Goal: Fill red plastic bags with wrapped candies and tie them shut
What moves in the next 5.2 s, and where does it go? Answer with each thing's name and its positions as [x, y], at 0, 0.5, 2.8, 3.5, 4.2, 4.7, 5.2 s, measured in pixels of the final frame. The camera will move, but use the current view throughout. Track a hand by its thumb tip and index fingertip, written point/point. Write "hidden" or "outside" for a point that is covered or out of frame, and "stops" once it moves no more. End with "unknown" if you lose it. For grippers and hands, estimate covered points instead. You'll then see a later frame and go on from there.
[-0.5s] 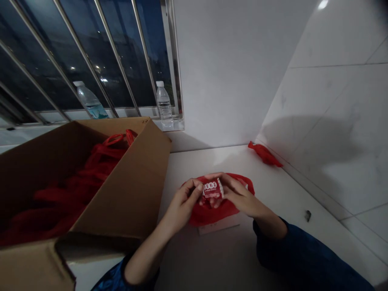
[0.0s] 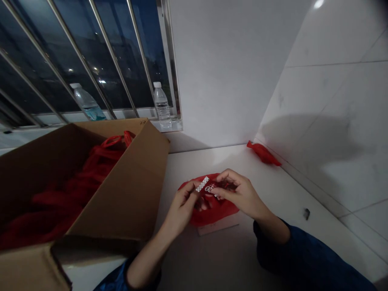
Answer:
red plastic bag: [215, 206] [215, 206] [213, 200] [214, 200] [214, 200] [216, 195] [228, 194]
dark red candy packet with white emblem: hidden hidden [216, 194] [212, 199] [207, 190] [211, 192] [213, 194]
left hand: [205, 190]/[208, 193] [199, 186]/[201, 190] [201, 212]/[202, 207] [204, 198]/[207, 190] [189, 190]/[197, 188] [202, 208]/[205, 199] [186, 173]/[190, 171]
right hand: [212, 191]/[216, 186] [210, 193]/[208, 192] [220, 193]/[221, 197] [216, 193]/[209, 192] [218, 189]/[210, 181] [244, 188]/[251, 180] [254, 158]/[246, 160]

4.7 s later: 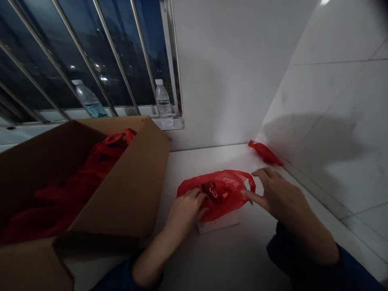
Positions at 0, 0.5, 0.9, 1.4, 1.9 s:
red plastic bag: [217, 194] [230, 194] [230, 223] [213, 217] [206, 225]
left hand: [202, 206]/[205, 197] [187, 171]/[191, 169] [221, 179]/[226, 176] [215, 195]/[213, 177] [208, 185]/[211, 175]
right hand: [245, 188]/[252, 180] [256, 158]/[247, 159] [210, 189]/[206, 168] [221, 172]/[216, 172] [219, 189]/[211, 189]

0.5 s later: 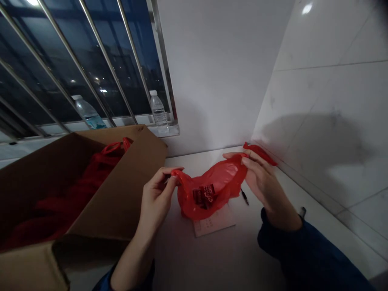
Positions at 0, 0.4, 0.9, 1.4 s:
red plastic bag: [210, 192] [207, 217] [199, 215] [194, 223]
left hand: [179, 175]/[182, 173] [208, 181]/[213, 178] [206, 196]/[205, 180] [199, 188]/[203, 178]
right hand: [241, 159]/[234, 161] [200, 191]/[196, 171] [210, 174]/[207, 175] [211, 191]/[203, 191]

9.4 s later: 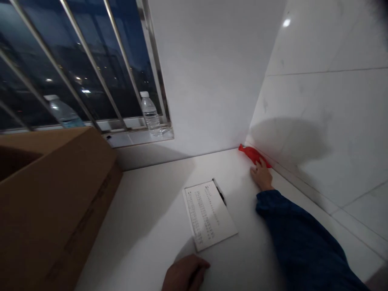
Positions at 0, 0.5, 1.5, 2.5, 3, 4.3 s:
red plastic bag: [255, 156] [222, 183] [201, 220] [204, 228] [206, 235] [207, 232]
left hand: [201, 271]/[208, 269] [187, 269]/[193, 269] [173, 215]/[175, 210] [181, 211]/[179, 200] [164, 212]/[168, 207] [194, 248]/[188, 242]
right hand: [251, 167]/[252, 163] [243, 186]/[238, 183] [237, 207]/[235, 211] [234, 202]/[234, 205] [253, 198]/[253, 201] [212, 228]/[207, 215]

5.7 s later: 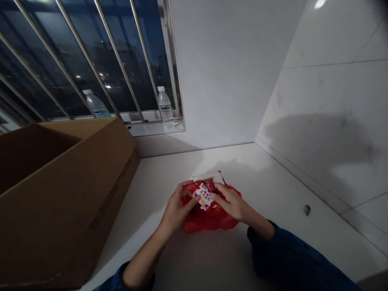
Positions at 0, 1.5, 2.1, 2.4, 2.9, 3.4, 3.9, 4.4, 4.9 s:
pink and white candy packet: [204, 196] [215, 205] [203, 197] [203, 197] hidden hidden hidden hidden hidden
dark red snack packet with cream label: [208, 184] [208, 184] [201, 211] [204, 208] [199, 192] [203, 201] [205, 198] [207, 200] [200, 202]
left hand: [199, 195]/[194, 184] [186, 201]/[187, 192] [187, 209]/[190, 196] [191, 212]/[196, 204] [201, 204]/[201, 190] [202, 206]/[203, 197] [200, 208]/[198, 196] [189, 210]/[189, 193] [177, 196]/[177, 196]
right hand: [212, 194]/[211, 195] [219, 202]/[219, 204] [210, 211]/[208, 211] [213, 202]/[212, 204] [205, 208]/[198, 206] [212, 197]/[212, 205] [215, 196]/[218, 206] [220, 199]/[221, 200] [244, 207]/[249, 214]

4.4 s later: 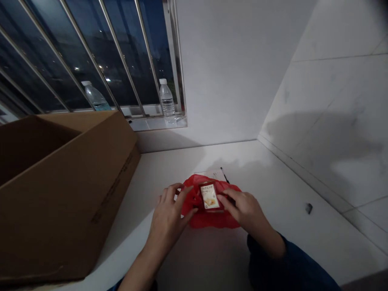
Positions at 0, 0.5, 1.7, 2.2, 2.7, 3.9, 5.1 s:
red plastic bag: [212, 207] [211, 207] [214, 187] [214, 192] [213, 195] [218, 201] [215, 197]
dark red snack packet with cream label: [210, 196] [203, 199] [209, 187] hidden hidden hidden hidden
left hand: [192, 206]/[191, 189] [180, 192]/[179, 192] [183, 185]/[190, 164] [189, 195]/[191, 164] [189, 190]/[190, 164] [199, 179]/[194, 192] [188, 184]/[193, 177]
right hand: [223, 196]/[224, 197] [247, 204]/[251, 211] [247, 173]/[249, 166] [201, 197]/[196, 201] [197, 199]/[193, 194] [205, 189]/[207, 187] [230, 179]/[224, 166]

